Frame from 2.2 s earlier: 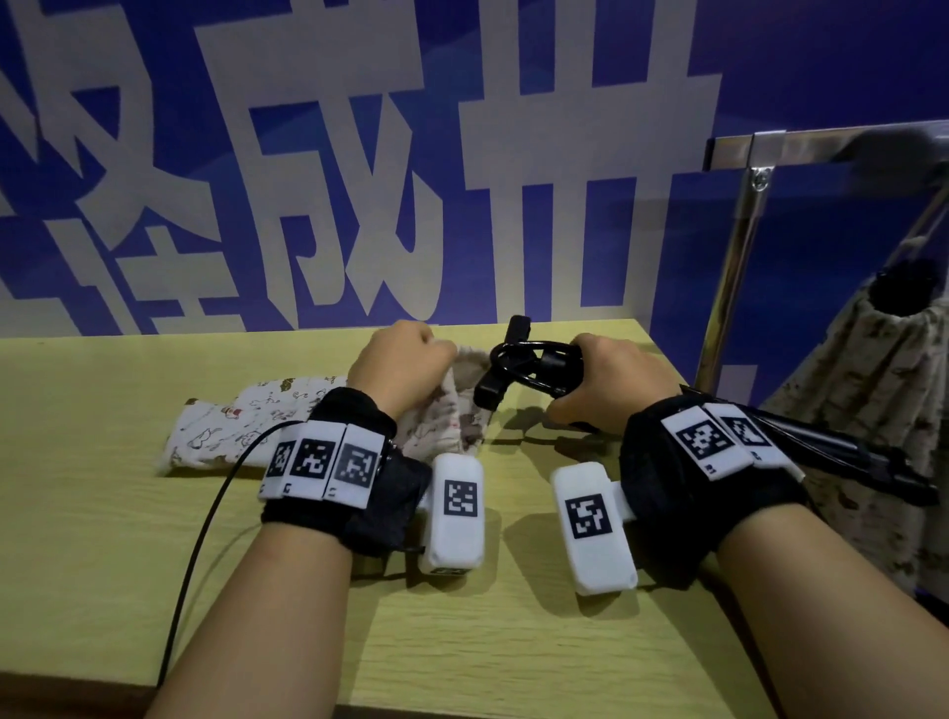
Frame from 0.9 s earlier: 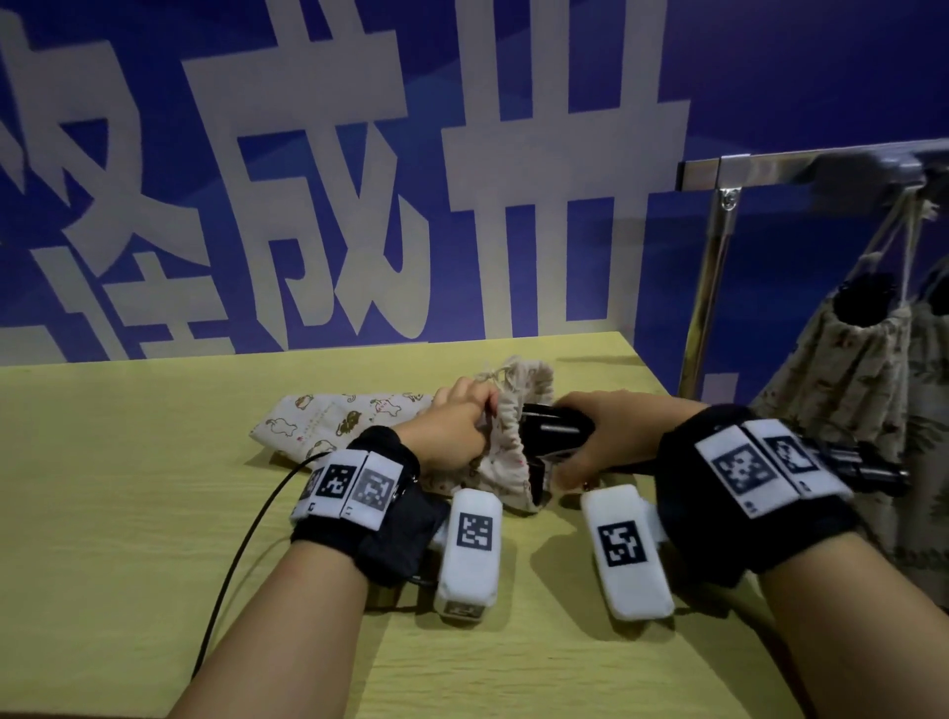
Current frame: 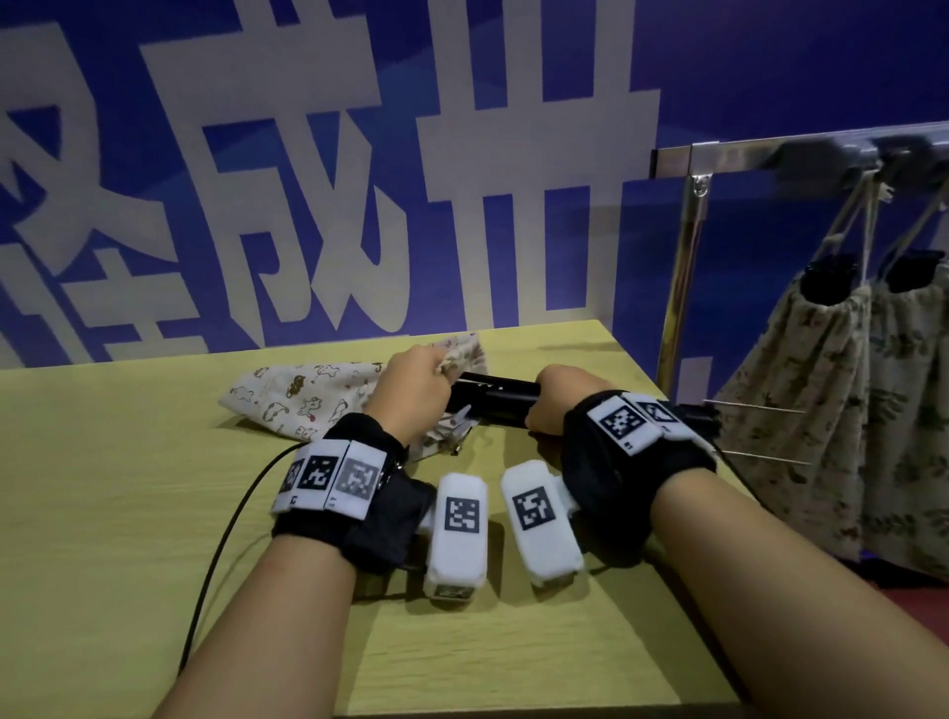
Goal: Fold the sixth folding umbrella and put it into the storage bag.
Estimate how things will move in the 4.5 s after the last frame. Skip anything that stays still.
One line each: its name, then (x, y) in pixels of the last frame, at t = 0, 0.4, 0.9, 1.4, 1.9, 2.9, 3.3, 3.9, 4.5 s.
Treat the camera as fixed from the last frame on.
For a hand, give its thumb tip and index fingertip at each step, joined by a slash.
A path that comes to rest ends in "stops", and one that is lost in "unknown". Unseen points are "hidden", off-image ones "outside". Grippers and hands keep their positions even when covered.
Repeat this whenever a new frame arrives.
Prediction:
black folding umbrella: (516, 402) (502, 376) (509, 381) (529, 401) (513, 401) (514, 414) (515, 416) (698, 177) outside
cream cartoon-print drawstring bag: (344, 396) (333, 367) (368, 374) (349, 389) (351, 393) (270, 453) (268, 480) (577, 407) outside
left hand: (439, 364)/(441, 388) (384, 365)/(400, 352) (472, 408)/(480, 402) (472, 416)/(446, 410) (477, 391)/(486, 405) (447, 370)/(447, 391) (499, 436)/(483, 416) (660, 270)/(650, 272) outside
right hand: (532, 415)/(535, 410) (528, 385)/(533, 382) (523, 395)/(529, 386) (591, 426)/(603, 423) (559, 422)/(557, 405) (563, 405)/(542, 401) (540, 415)/(525, 377) (806, 334)/(801, 317) outside

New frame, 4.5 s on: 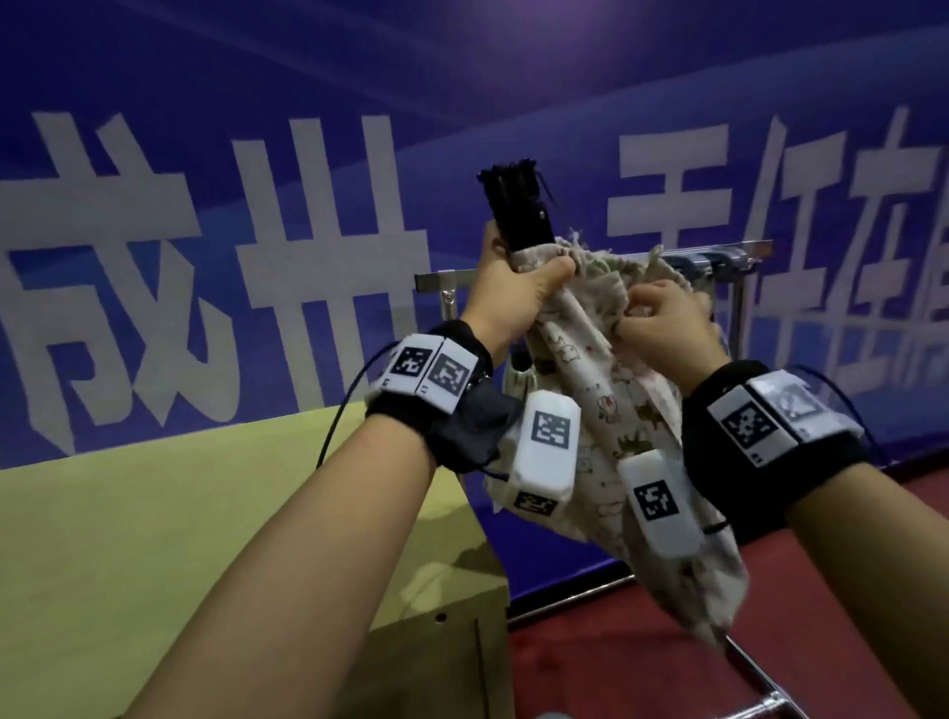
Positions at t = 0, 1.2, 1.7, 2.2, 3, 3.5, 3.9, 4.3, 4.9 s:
black folding umbrella: (519, 211) (541, 426) (531, 431) (535, 451) (621, 511) (594, 466) (598, 508) (630, 628) (540, 471)
cream cartoon-print drawstring bag: (615, 422) (582, 566) (580, 571) (586, 562) (579, 516) (588, 553) (597, 572) (675, 617) (613, 565)
left hand: (567, 265)/(533, 229) (530, 468)/(558, 435) (534, 455)/(561, 441) (533, 453)/(548, 444) (541, 461)/(543, 462) (512, 467)/(522, 468) (485, 463)/(501, 475) (497, 469)/(518, 474) (524, 489)/(523, 492)
right hand: (618, 326)/(613, 336) (603, 485)/(591, 480) (606, 481)/(622, 497) (611, 444)/(622, 464) (654, 445)/(648, 466) (663, 447)/(655, 469) (685, 459)/(673, 470) (672, 470)/(663, 481) (646, 393)/(637, 383)

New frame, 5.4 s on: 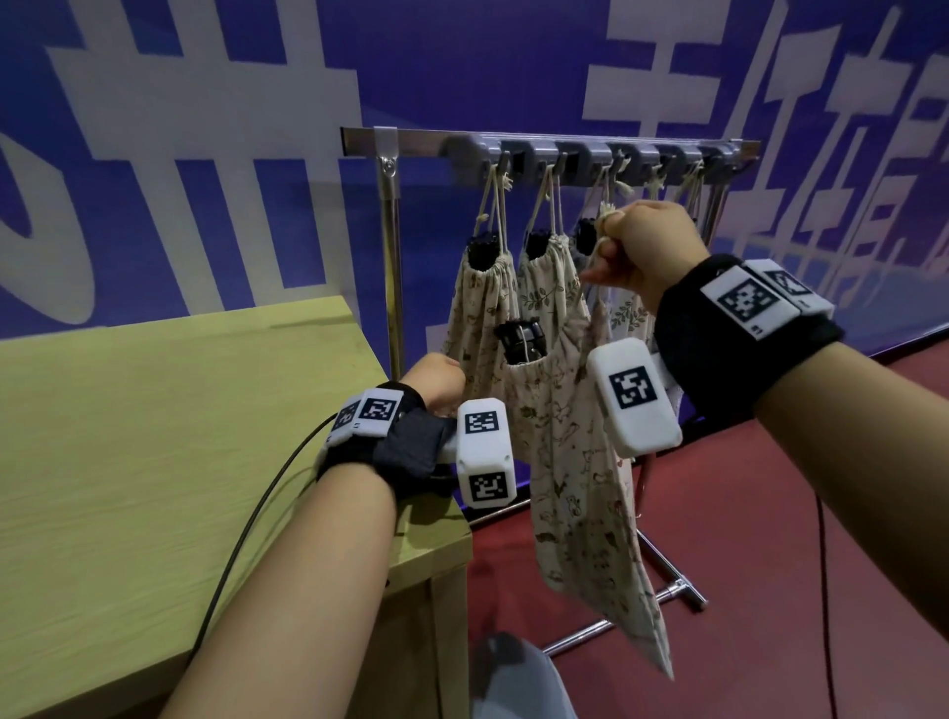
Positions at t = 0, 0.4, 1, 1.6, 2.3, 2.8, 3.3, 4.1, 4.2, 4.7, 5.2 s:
black folding umbrella: (520, 342) (529, 331) (478, 343) (497, 363) (557, 376) (544, 384) (557, 375) (565, 386) (561, 383) (542, 393) (534, 421)
cream cartoon-print drawstring bag: (581, 482) (583, 479) (568, 477) (570, 491) (529, 482) (535, 485) (529, 463) (535, 478) (535, 481) (520, 487) (524, 519)
left hand: (449, 383)/(459, 372) (458, 388)/(476, 371) (459, 368)/(468, 378) (476, 386)/(480, 394) (470, 382)/(472, 373) (451, 361)/(430, 377) (472, 337)/(470, 348) (499, 353)/(508, 340) (498, 344)/(508, 338) (486, 350)/(506, 352) (484, 370)/(487, 374)
right hand: (615, 220)/(605, 219) (608, 214)/(599, 206) (591, 202)/(579, 202) (592, 228)/(586, 230) (614, 319)/(607, 319) (606, 310)/(610, 312) (599, 295)/(607, 298) (590, 341)/(568, 298) (594, 342)/(566, 296) (583, 334)/(557, 307) (564, 350)/(557, 333)

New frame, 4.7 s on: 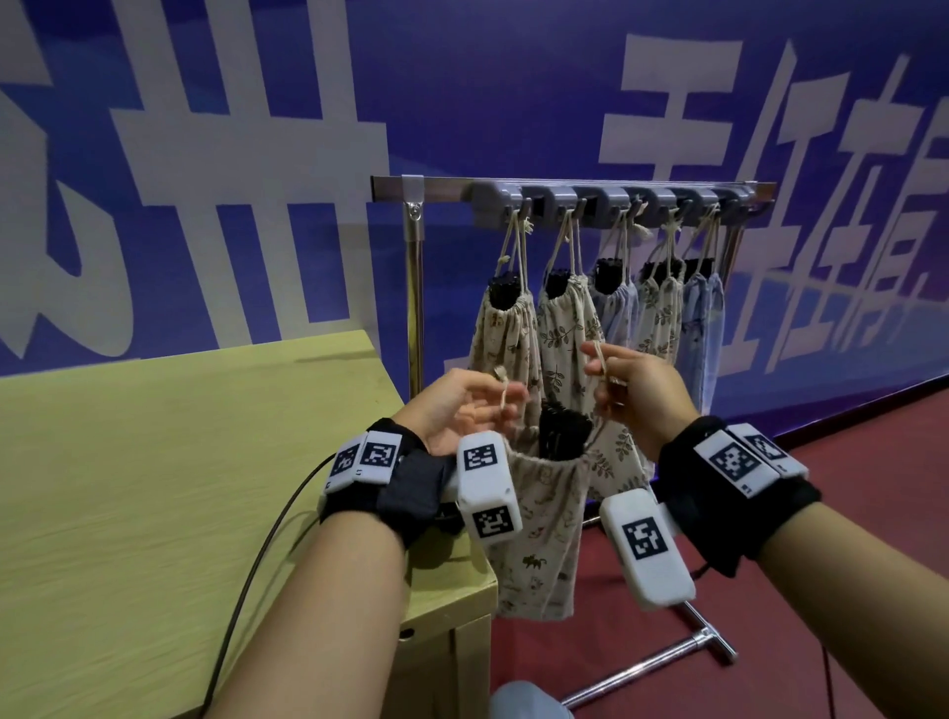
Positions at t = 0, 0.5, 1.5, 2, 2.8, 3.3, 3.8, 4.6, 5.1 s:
black folding umbrella: (564, 434) (555, 462) (541, 432) (534, 437) (524, 449) (522, 442) (524, 449) (522, 453) (520, 456)
cream cartoon-print drawstring bag: (543, 531) (546, 564) (551, 510) (544, 541) (530, 592) (541, 551) (544, 579) (539, 603) (527, 607)
left hand: (509, 391)/(528, 393) (505, 410)/(509, 415) (508, 373)/(515, 372) (515, 344)/(534, 378) (488, 398)/(506, 389) (483, 424)/(470, 351) (501, 419)/(507, 368) (536, 416)/(534, 418) (517, 382)/(514, 400)
right hand: (604, 376)/(578, 348) (585, 391)/(578, 373) (558, 409)/(552, 337) (536, 401)/(566, 346) (528, 435)/(531, 391) (539, 370)/(529, 355) (555, 363)/(539, 370) (544, 400)/(529, 388) (525, 418)/(514, 431)

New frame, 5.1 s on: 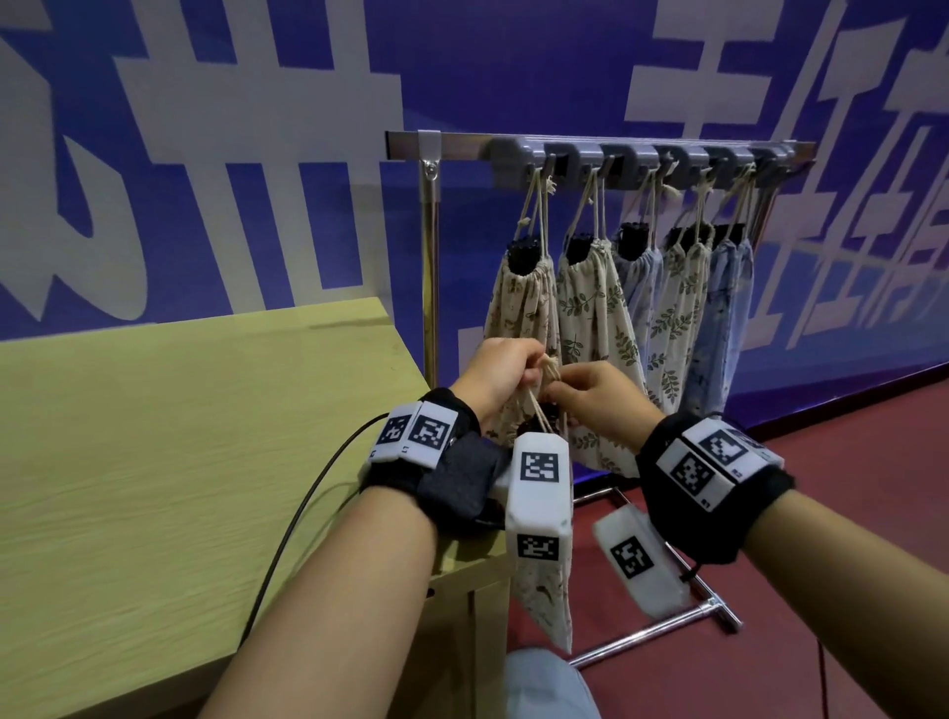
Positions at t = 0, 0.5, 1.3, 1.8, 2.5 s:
black folding umbrella: (540, 422) (645, 372) (802, 226) (803, 203) (794, 233)
cream cartoon-print drawstring bag: (544, 571) (649, 485) (825, 361) (820, 307) (778, 302)
left hand: (538, 348)/(535, 365) (622, 311)/(628, 320) (770, 202)/(809, 190) (812, 187)/(805, 153) (784, 247)/(799, 217)
right hand: (544, 386)/(532, 399) (645, 317)/(636, 332) (843, 177)/(818, 185) (845, 157)/(828, 164) (795, 213)/(780, 222)

